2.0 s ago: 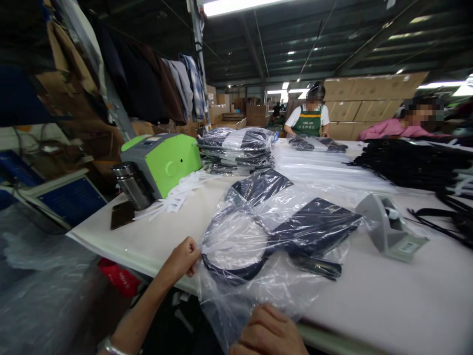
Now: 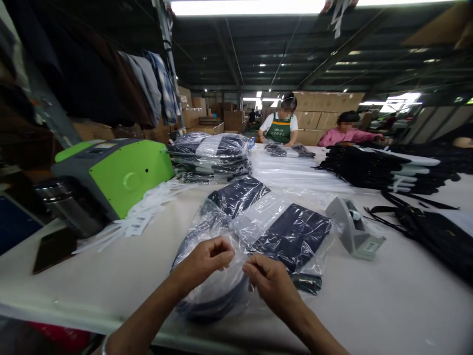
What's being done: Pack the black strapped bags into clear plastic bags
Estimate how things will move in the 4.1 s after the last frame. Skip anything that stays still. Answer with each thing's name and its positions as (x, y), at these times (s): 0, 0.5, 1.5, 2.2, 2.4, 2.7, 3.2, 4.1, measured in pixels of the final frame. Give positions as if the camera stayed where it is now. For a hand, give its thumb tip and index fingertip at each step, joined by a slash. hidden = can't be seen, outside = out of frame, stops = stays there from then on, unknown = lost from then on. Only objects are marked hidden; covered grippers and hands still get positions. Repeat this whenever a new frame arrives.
strip of clear tape: hidden hidden hidden hidden hidden (378, 234) (318, 230) (237, 224)
left hand: (234, 254)/(232, 256) (237, 239)/(230, 244) (237, 230)/(237, 233) (239, 230)/(235, 231) (240, 230)/(235, 231) (240, 229)/(235, 231) (238, 230)/(235, 231) (233, 230)/(235, 229)
right hand: (245, 264)/(247, 279) (257, 292)/(262, 297) (290, 290)/(293, 301) (385, 233)/(385, 238) (368, 222)/(369, 230) (380, 223)/(384, 231) unknown

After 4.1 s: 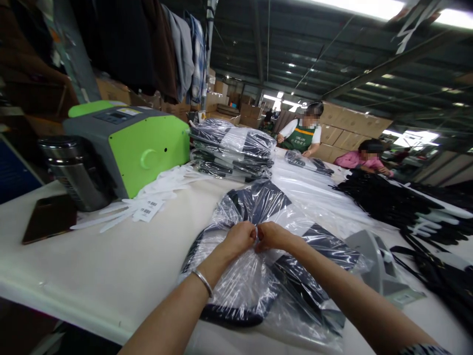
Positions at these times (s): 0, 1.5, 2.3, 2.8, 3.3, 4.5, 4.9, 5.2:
black strapped bag in clear plastic bag: (265, 254) (261, 247) (264, 251) (263, 251) (263, 249) (263, 249) (267, 251) (255, 244)
strip of clear tape: hidden (406, 270) (389, 284) (250, 228) hidden hidden hidden hidden
left hand: (251, 240)/(254, 240) (253, 237)/(250, 235) (253, 238)/(251, 236) (252, 236)/(250, 232) (248, 233)/(250, 235) (250, 238)/(257, 232) (305, 305)/(318, 285) (253, 297)/(276, 294)
right hand: (259, 251)/(260, 242) (409, 268)/(414, 273) (392, 294)/(394, 297) (256, 243)/(255, 236) (257, 240)/(254, 233) (302, 236)/(306, 219) (374, 285)/(369, 280) (390, 314)/(383, 302)

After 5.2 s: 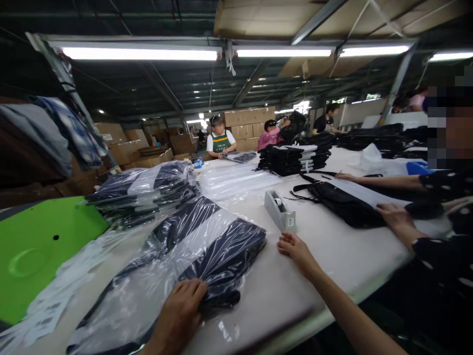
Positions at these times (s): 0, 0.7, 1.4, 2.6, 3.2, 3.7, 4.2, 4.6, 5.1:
black strapped bag in clear plastic bag: (174, 264) (176, 273) (174, 268) (160, 265) (158, 270) (155, 270) (157, 271) (152, 273) (161, 269)
strip of clear tape: hidden hidden hidden hidden hidden hidden (283, 202) (291, 223) (233, 270)
left hand: (185, 311)/(206, 290) (234, 290)/(238, 278) (235, 290)/(236, 288) (222, 290)/(221, 263) (214, 288)/(219, 282) (207, 303)/(223, 288) (211, 304)/(221, 291) (209, 301)/(222, 292) (224, 288)/(229, 285)
right hand: (278, 241)/(280, 235) (253, 293)/(258, 301) (239, 278)/(241, 284) (230, 266)/(217, 258) (228, 287)/(219, 275) (285, 206)/(289, 210) (284, 202)/(289, 205) (289, 222)/(297, 225) (237, 266)/(244, 272)

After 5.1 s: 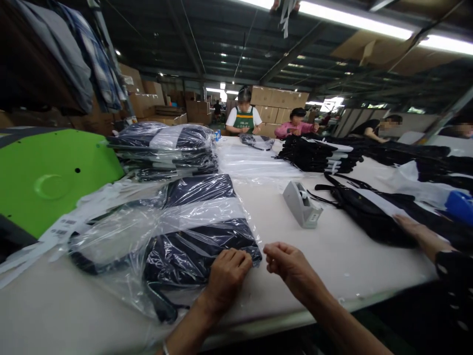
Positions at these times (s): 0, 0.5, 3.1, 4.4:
black strapped bag in clear plastic bag: (185, 227) (183, 227) (191, 258) (202, 217)
strip of clear tape: (261, 248) (253, 261) hidden hidden
right hand: (269, 245)/(271, 252) (254, 257)/(261, 271) (260, 305)/(255, 295) (213, 278)/(219, 266)

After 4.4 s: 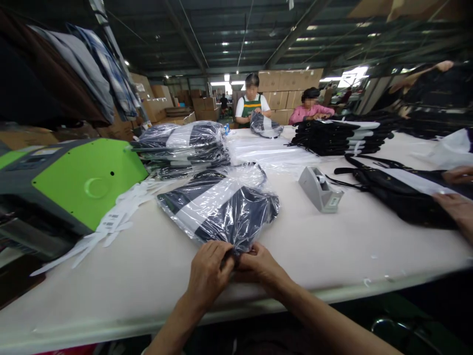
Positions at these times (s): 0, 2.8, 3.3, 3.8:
strip of clear tape: hidden hidden (260, 245) (252, 255)

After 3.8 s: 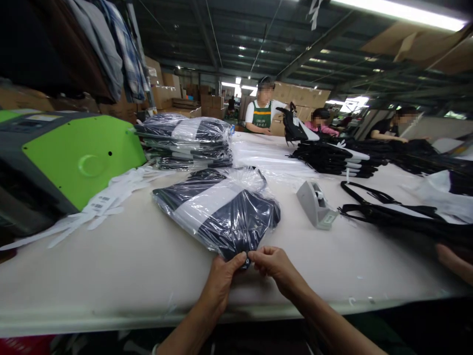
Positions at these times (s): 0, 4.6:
black strapped bag in clear plastic bag: (220, 209) (218, 115)
right hand: (248, 253)/(258, 263) (387, 213)/(384, 216)

